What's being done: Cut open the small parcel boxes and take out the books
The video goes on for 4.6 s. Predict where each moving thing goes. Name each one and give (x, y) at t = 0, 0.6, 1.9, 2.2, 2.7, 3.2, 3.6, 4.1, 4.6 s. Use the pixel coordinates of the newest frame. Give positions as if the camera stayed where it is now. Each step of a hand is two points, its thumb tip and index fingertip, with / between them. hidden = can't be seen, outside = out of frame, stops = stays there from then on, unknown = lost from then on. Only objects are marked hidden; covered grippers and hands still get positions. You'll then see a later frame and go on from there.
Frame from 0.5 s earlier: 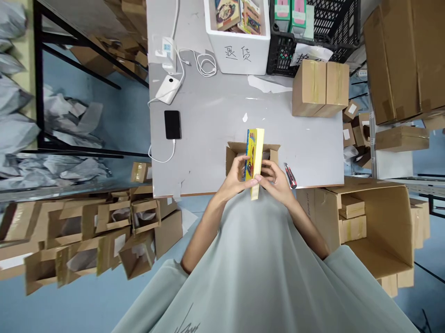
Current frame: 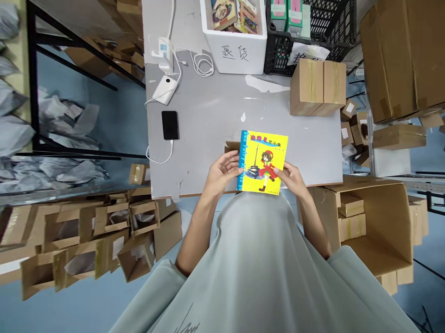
yellow picture book: (262, 163) (262, 177) (259, 165) (263, 159) (250, 147) (256, 153) (246, 151) (274, 168) (249, 160)
left hand: (244, 170)/(236, 152) (245, 173)/(242, 162) (242, 168)/(239, 161) (231, 173)/(232, 159) (234, 174)/(236, 168) (208, 177)/(214, 165) (210, 181)/(211, 179) (246, 199)/(250, 182) (218, 180)/(226, 166)
right hand: (272, 170)/(267, 163) (274, 175)/(270, 168) (279, 165)/(273, 174) (274, 171)/(276, 164) (242, 170)/(251, 157) (232, 177)/(242, 164) (233, 173)/(248, 161) (258, 184)/(262, 178) (235, 174)/(242, 165)

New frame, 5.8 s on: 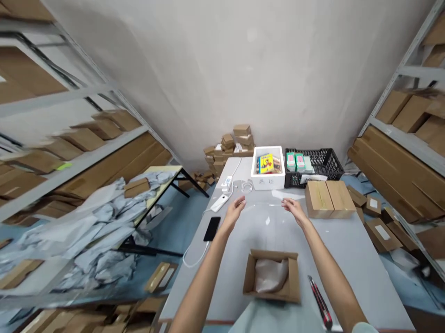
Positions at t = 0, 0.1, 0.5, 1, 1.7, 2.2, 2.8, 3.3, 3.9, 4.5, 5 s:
open small cardboard box with wrapping: (271, 276) (271, 276) (271, 276) (264, 283) outside outside hidden outside outside hidden hidden
left hand: (248, 198)/(245, 196) (246, 215)/(243, 214) (247, 281)/(246, 282) (244, 294)/(246, 287) outside outside unknown
right hand: (284, 198)/(285, 198) (292, 212)/(293, 212) (301, 281)/(302, 280) unknown

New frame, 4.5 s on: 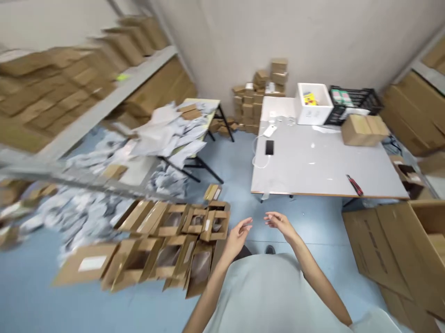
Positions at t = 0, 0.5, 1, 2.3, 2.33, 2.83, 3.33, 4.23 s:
small taped parcel box with white label: (375, 129) (375, 129) (375, 129) (374, 125) (375, 126) (375, 154) (327, 155) (315, 160)
left hand: (250, 227)/(251, 221) (309, 186)/(305, 186) (344, 155)/(338, 158) (365, 150)/(354, 155) (365, 150)/(354, 155) (353, 149)/(347, 153) (307, 157)/(302, 158) (306, 170)/(296, 165)
right hand: (268, 215)/(264, 216) (341, 189)/(333, 191) (373, 165)/(373, 164) (366, 134)/(376, 132) (367, 135)/(376, 133) (365, 164)/(381, 163) (335, 172)/(334, 156) (327, 171)/(326, 169)

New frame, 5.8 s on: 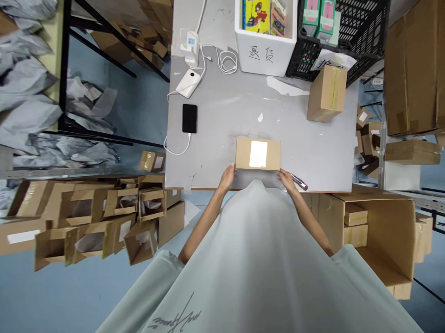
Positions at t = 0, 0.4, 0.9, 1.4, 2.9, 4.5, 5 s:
small taped parcel box with white label: (258, 154) (258, 152) (258, 163) (257, 170) (257, 161) (259, 158) (255, 156)
left hand: (233, 161)/(238, 165) (227, 157)/(235, 158) (229, 158)/(233, 158) (232, 170)/(235, 171) (234, 174)/(237, 168) (236, 166)/(237, 159) (232, 168)/(234, 164)
right hand: (277, 171)/(273, 169) (280, 164)/(280, 160) (281, 165)/(280, 162) (281, 176)/(277, 174) (279, 178)/(274, 171) unknown

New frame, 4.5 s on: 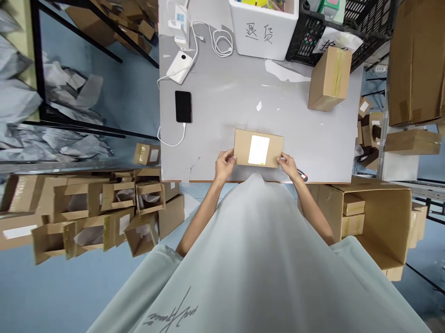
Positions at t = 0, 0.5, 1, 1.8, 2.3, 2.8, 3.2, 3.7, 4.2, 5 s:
small taped parcel box with white label: (258, 149) (254, 147) (254, 143) (253, 152) (270, 150) (263, 151) (257, 152) (256, 137) (257, 147) (260, 132)
left hand: (234, 157)/(235, 150) (230, 159)/(232, 156) (231, 156)/(231, 152) (230, 151)/(231, 149) (242, 150)/(240, 146) (255, 150)/(254, 146) (237, 149)/(237, 148) (239, 148)/(236, 137) (242, 159)/(243, 155) (241, 134)/(241, 130)

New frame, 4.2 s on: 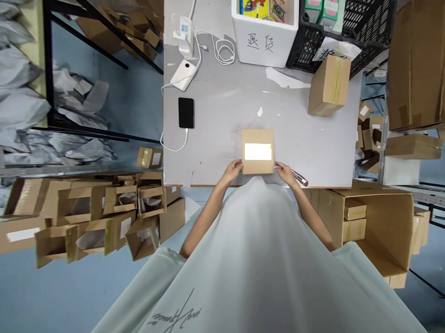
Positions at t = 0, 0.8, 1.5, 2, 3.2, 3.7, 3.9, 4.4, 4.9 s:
small taped parcel box with white label: (258, 152) (261, 138) (257, 139) (260, 152) (259, 147) (259, 147) (259, 147) (259, 147) (255, 150)
small taped parcel box with white label: (330, 86) (330, 86) (330, 86) (330, 86) (330, 86) (325, 85) (318, 86) (323, 76) (324, 74)
left hand: (243, 164)/(244, 160) (242, 140)/(242, 136) (240, 143)/(236, 137) (244, 159)/(240, 145) (290, 126)/(290, 116) (310, 108)/(310, 98) (301, 93)/(303, 88) (311, 95)/(314, 90) (248, 139)/(235, 133)
right hand: (274, 167)/(271, 163) (278, 146)/(273, 147) (276, 153)/(274, 154) (273, 154)/(277, 146) (327, 113)/(332, 110) (318, 107)/(322, 105) (300, 109)/(298, 106) (308, 83)/(303, 87) (292, 131)/(291, 132)

